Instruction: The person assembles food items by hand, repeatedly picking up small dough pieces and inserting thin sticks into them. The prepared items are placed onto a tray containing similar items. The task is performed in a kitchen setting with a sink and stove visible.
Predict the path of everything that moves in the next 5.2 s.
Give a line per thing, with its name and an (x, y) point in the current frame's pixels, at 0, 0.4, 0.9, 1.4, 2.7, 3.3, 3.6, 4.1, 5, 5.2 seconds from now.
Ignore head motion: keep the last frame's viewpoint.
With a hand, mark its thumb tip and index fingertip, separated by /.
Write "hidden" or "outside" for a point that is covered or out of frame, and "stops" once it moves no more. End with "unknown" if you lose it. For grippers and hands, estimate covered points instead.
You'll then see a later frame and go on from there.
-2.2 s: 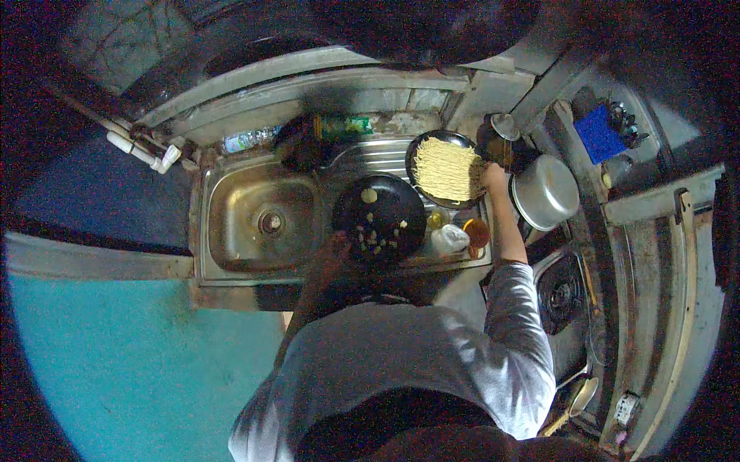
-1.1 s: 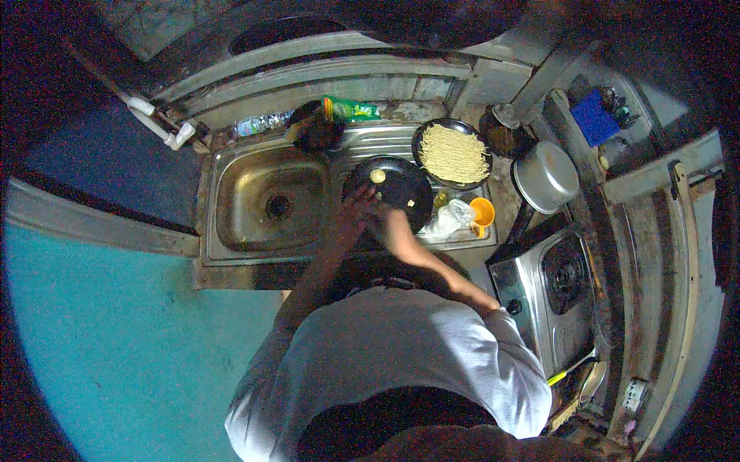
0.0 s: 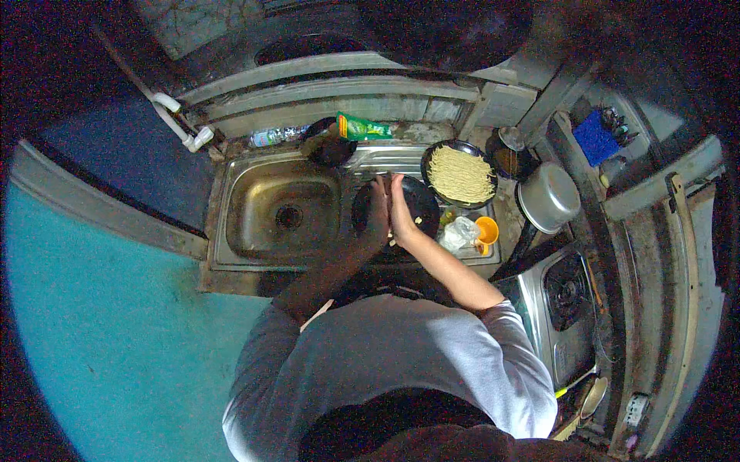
pale yellow dough piece: hidden hidden hidden hidden (393, 225) (387, 232) (386, 231) (392, 239) (399, 247) (399, 246)
left hand: (389, 189)/(399, 183) (401, 210)/(410, 204) (377, 181)/(388, 176) unknown
right hand: (400, 177)/(389, 172) (418, 156)/(387, 165) (378, 204)/(372, 195) (420, 168)/(414, 167) (398, 218)/(394, 218) (392, 229)/(388, 227) (386, 234)/(385, 227) (398, 234)/(392, 236) (407, 239)/(401, 236) (410, 236)/(403, 234)

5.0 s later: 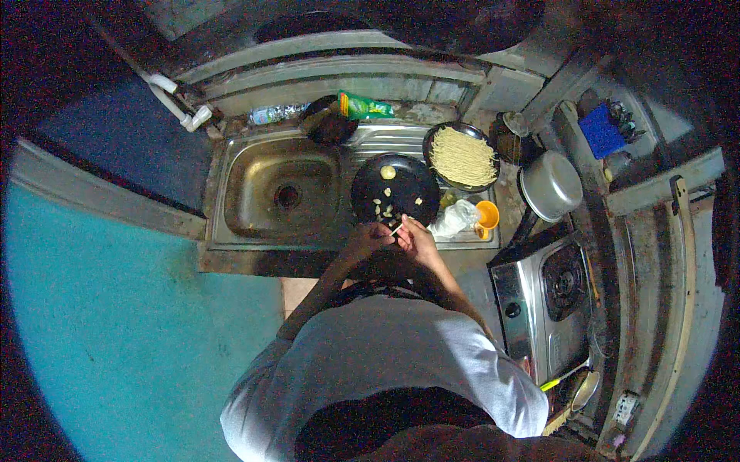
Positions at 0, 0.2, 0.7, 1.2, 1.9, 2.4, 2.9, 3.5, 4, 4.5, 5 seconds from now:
right hand: (406, 220)/(401, 217) (409, 218)/(403, 215) (391, 227)/(385, 230) (399, 223)/(394, 221) (396, 217)/(392, 214) (402, 215)/(399, 213) (405, 215)/(401, 209) (400, 218)/(398, 216) (407, 214)/(406, 212) (405, 215)/(400, 213) (401, 213)/(396, 209)

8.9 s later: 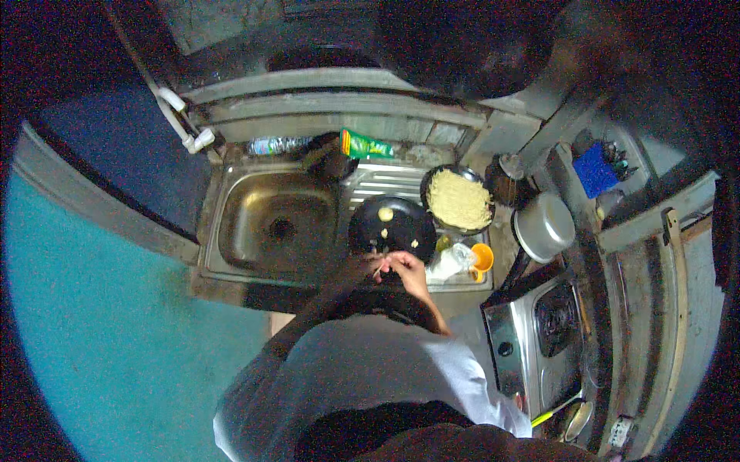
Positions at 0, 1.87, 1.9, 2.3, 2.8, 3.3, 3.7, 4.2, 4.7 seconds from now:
pale yellow dough piece: (380, 267) (389, 264) (389, 264) (387, 265) (390, 262) (395, 249) (402, 245) (394, 254) (397, 251)
right hand: (389, 261)/(385, 259) (407, 253)/(405, 249) (407, 253)/(405, 249) (393, 265)/(403, 266) (395, 261)/(399, 258) (402, 251)/(398, 250) (405, 245)/(399, 248) (400, 250)/(399, 243) (408, 243)/(419, 223)

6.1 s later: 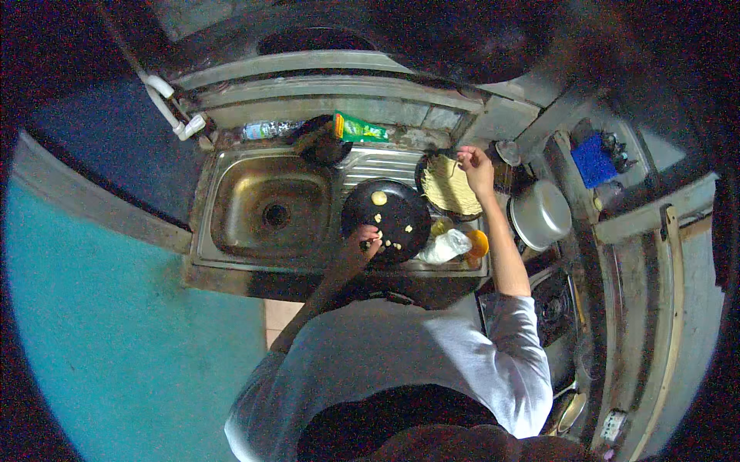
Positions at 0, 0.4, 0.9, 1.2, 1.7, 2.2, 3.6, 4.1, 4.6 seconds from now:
pale yellow dough piece: (456, 166) (457, 161) (479, 187) hidden hidden hidden hidden hidden hidden
pale yellow dough piece: (408, 229) (408, 229) (408, 229) (408, 229) (403, 233) hidden (390, 225) (391, 231) (400, 219)
left hand: (380, 242)/(375, 236) (366, 236)/(363, 230) (374, 238)/(370, 230) (359, 232)/(355, 226) (347, 237)/(345, 232) (366, 204)/(379, 191) (389, 220)/(390, 213) (391, 225)/(393, 222) (391, 229)/(395, 227)
right hand: (465, 154)/(464, 150) (471, 151)/(472, 152) (492, 184)/(496, 186) (413, 208)/(409, 207) (399, 240)/(399, 240) (377, 213)/(371, 197) (406, 196)/(384, 202) (400, 212)/(394, 211) (409, 207)/(399, 211)

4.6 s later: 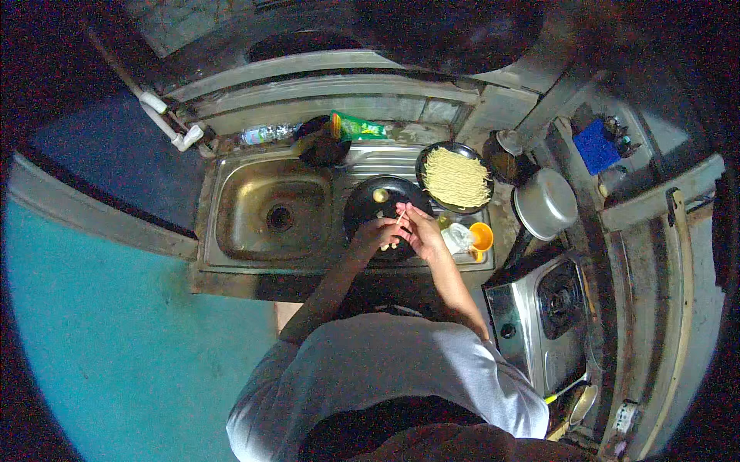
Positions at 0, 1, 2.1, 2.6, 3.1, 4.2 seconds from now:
pale yellow dough piece: (401, 216) (388, 230) (383, 233) (392, 228) (390, 233) (381, 232)
left hand: (393, 226)/(398, 224) (387, 228)/(392, 231) (385, 237)/(383, 228) (386, 238)/(385, 239) (387, 241)/(383, 243) (380, 236)/(379, 238)
right hand: (410, 203)/(401, 208) (397, 219)/(392, 222) (388, 230)/(384, 231) (401, 218)/(397, 221) (394, 229)/(387, 231) (386, 229)/(378, 229)

